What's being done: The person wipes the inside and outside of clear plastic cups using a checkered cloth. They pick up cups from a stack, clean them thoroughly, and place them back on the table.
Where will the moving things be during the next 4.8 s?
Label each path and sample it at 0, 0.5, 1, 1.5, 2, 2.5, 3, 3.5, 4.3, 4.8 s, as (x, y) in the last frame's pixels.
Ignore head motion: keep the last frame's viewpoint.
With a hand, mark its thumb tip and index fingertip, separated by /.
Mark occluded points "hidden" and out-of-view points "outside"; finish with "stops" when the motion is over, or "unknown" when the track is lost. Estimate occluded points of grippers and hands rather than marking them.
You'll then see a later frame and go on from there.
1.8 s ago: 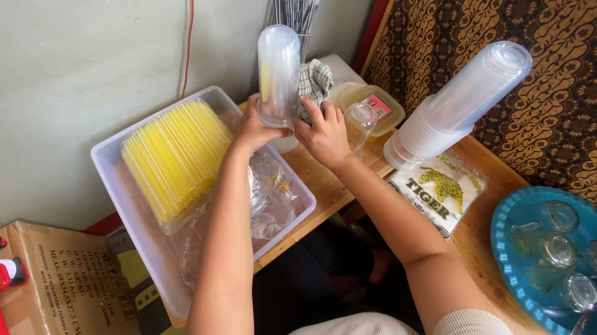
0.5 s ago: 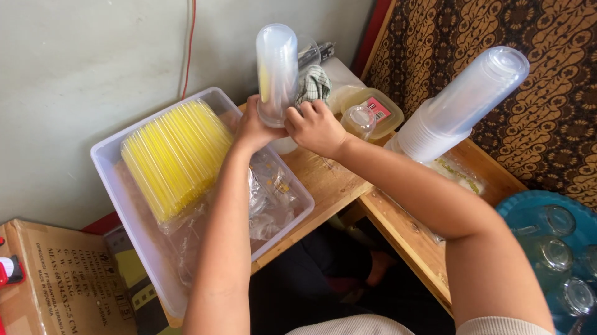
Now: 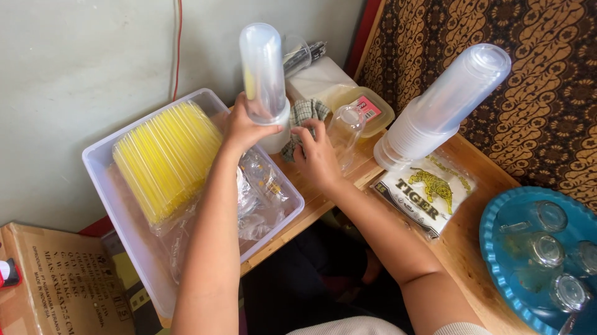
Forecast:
green checkered cloth: (306, 117) (308, 111) (288, 161) (288, 170) (289, 169) (289, 170) (293, 179) (292, 188) (296, 175) (318, 199)
stack of clear plastic cups: (266, 86) (256, 70) (244, 70) (250, 75) (254, 76) (267, 77) (249, 85) (270, 92) (260, 101) (275, 91)
clear plastic cup: hidden hidden hidden hidden hidden hidden (226, 54) (251, 56) (200, 26) (231, 34)
left hand: (282, 127)/(251, 95) (281, 109)/(244, 71) (258, 89)/(224, 62) (257, 83)/(236, 64) (264, 95)/(234, 70) (281, 98)/(245, 67) (260, 85)/(238, 71) (282, 75)/(263, 70) (226, 31)/(195, 24) (259, 42)/(217, 29)
right hand: (300, 146)/(296, 132) (310, 141)/(295, 129) (296, 138)/(288, 134) (293, 146)/(290, 145) (293, 150)/(288, 146) (298, 150)/(298, 150) (294, 157)/(291, 150) (301, 157)/(296, 159) (300, 144)/(294, 155) (306, 184)/(306, 189)

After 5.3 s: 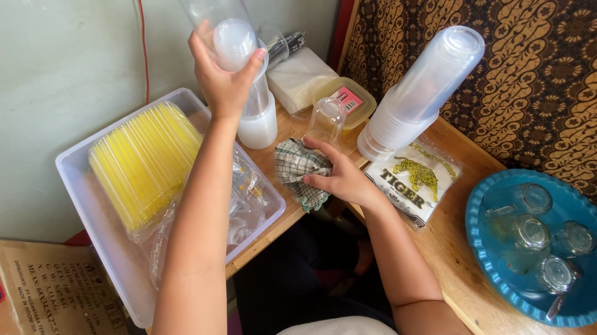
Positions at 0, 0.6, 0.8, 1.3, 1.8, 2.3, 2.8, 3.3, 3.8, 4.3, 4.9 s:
green checkered cloth: (300, 170) (331, 155) (340, 165) (342, 161) (335, 164) (344, 160) (323, 162) (335, 160) (325, 165) (337, 166) (347, 173)
clear plastic cup: (224, 30) (234, 70) (277, 113) (336, 149) (324, 152) (334, 151) (325, 158) (334, 151) (332, 159) (337, 156) (340, 167)
left hand: (262, 51)/(207, 24) (287, 96)/(247, 75) (338, 155)/(308, 116) (356, 176)/(343, 159) (310, 119)/(290, 98) (303, 127)/(305, 102) (306, 128)/(308, 116) (314, 125)/(311, 108) (322, 128)/(313, 105) (325, 126)/(310, 105) (295, 136)/(300, 108)
right hand: (306, 180)/(304, 141) (342, 169)/(347, 131) (346, 178)/(349, 145) (342, 212)/(350, 142) (334, 217)/(329, 137) (367, 202)/(336, 135) (305, 214)/(324, 142) (317, 211)/(320, 140) (307, 216)/(326, 156) (328, 217)/(336, 127) (373, 241)/(345, 136)

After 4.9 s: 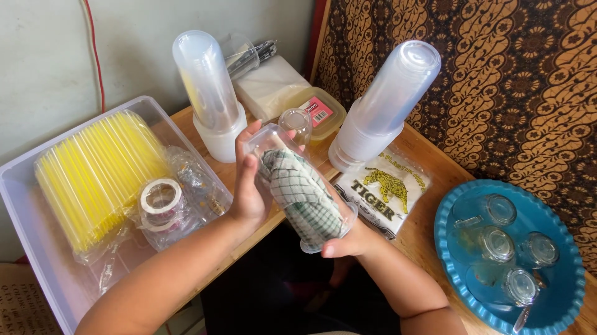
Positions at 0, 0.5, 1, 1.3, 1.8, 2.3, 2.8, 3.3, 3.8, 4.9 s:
green checkered cloth: (300, 195) (292, 196) (277, 181) (304, 187) (312, 205) (328, 176) (334, 172) (345, 172) (325, 174) (341, 192)
clear plastic cup: (298, 186) (295, 186) (276, 168) (301, 154) (239, 109) (263, 136) (269, 140) (309, 198) (297, 169) (306, 201)
left hand: (247, 155)/(257, 124) (256, 154)/(274, 131) (258, 132)/(245, 114) (261, 137)/(254, 110) (215, 100)/(208, 64) (296, 157)/(225, 105) (297, 158)/(232, 106) (328, 185)/(326, 144) (311, 155)/(305, 117) (324, 229)/(326, 183)
right hand: (326, 270)/(300, 156) (292, 263)/(294, 165) (277, 229)/(277, 182) (289, 237)/(315, 155) (332, 253)/(308, 168) (373, 190)/(340, 135) (325, 190)/(358, 150) (344, 190)/(353, 158) (330, 198)/(331, 161) (354, 208)/(333, 185)

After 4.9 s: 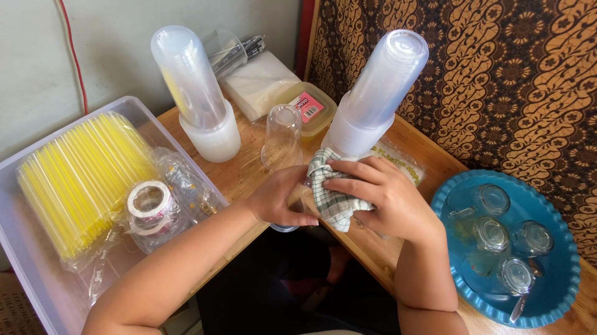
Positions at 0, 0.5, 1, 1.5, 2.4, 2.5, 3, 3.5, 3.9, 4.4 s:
green checkered cloth: (333, 189) (323, 181) (317, 174) (316, 180) (303, 188) (303, 195) (293, 225) (296, 217) (296, 215) (295, 212)
clear plastic cup: (298, 199) (294, 188) (292, 184) (296, 181) (258, 144) (250, 135) (265, 104) (290, 140) (290, 146) (290, 146)
left hand: (319, 227)/(319, 180) (318, 208)/(311, 160) (316, 202)/(310, 152) (320, 198)/(312, 149) (260, 155)/(240, 107) (246, 148)/(221, 98) (278, 111)/(233, 66) (311, 146)/(283, 111) (246, 178)/(248, 123) (151, 35)/(153, 31)
right hand: (348, 205)/(325, 183) (334, 191)/(315, 175) (326, 189)/(310, 170) (328, 195)/(312, 170) (320, 207)/(300, 167) (323, 218)/(299, 179) (312, 239)/(286, 216) (313, 228)/(292, 204) (311, 223)/(292, 202) (312, 221)/(285, 192)

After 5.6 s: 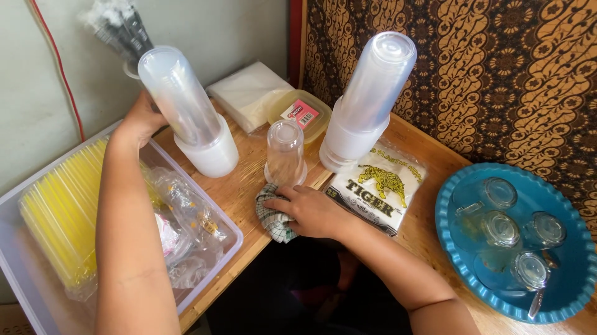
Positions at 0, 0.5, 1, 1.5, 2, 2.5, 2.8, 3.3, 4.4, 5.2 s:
green checkered cloth: (274, 213) (275, 214) (274, 212) (276, 212) (263, 213) (210, 181) (207, 179) (212, 176) (217, 198) (217, 198)
stack of clear plastic cups: (188, 112) (188, 112) (188, 112) (188, 112) (195, 112) (200, 107) (200, 107) (203, 108) (193, 112) (186, 116)
clear cup of black wrapped straws: (138, 58) (193, 70) (252, 114) (252, 114) (252, 114) (252, 114) (252, 114) (252, 114) (247, 119) (200, 75)
left hand: (188, 121)/(170, 86) (193, 126)/(184, 88) (126, 84)/(112, 40) (141, 69)/(157, 35) (194, 103)/(171, 43) (214, 128)/(197, 86) (214, 127)/(197, 89) (217, 125)/(196, 90) (213, 145)/(198, 102) (194, 150)/(192, 112)
right hand: (294, 224)/(269, 205) (294, 223)/(269, 204) (292, 221)/(265, 200) (292, 221)/(267, 201) (292, 215)/(257, 212) (247, 182)/(220, 151) (245, 178)/(219, 151) (247, 186)/(226, 147) (239, 149)/(240, 130) (210, 95)/(208, 94)

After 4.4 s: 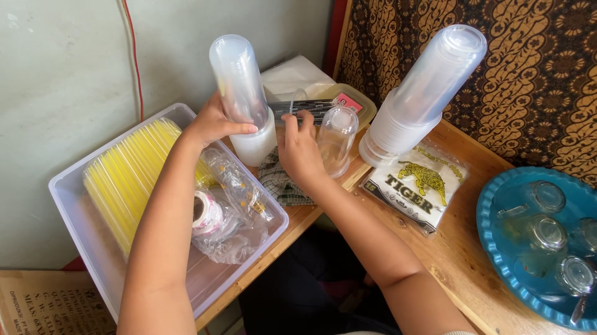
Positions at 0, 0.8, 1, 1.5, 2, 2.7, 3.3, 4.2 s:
stack of clear plastic cups: (243, 100) (237, 103) (237, 104) (235, 103) (235, 103) (233, 104) stops
clear plastic cup: hidden hidden hidden hidden hidden hidden (226, 93) (107, 29)
clear cup of black wrapped straws: (297, 109) (256, 65) (253, 65) (253, 63) (253, 64) (250, 68) stops
left hand: (261, 132)/(250, 91) (246, 135)/(245, 100) (249, 139)/(241, 97) (248, 138)/(239, 93) (245, 134)/(241, 95) (247, 138)/(237, 91) (246, 101)/(220, 71) outside
right hand: (284, 137)/(287, 119) (260, 85)/(259, 84) (258, 81)/(253, 85) (258, 83)/(251, 83) (262, 84)/(250, 77) (264, 109)/(254, 85) (229, 158)/(246, 106) (234, 152)/(266, 98)

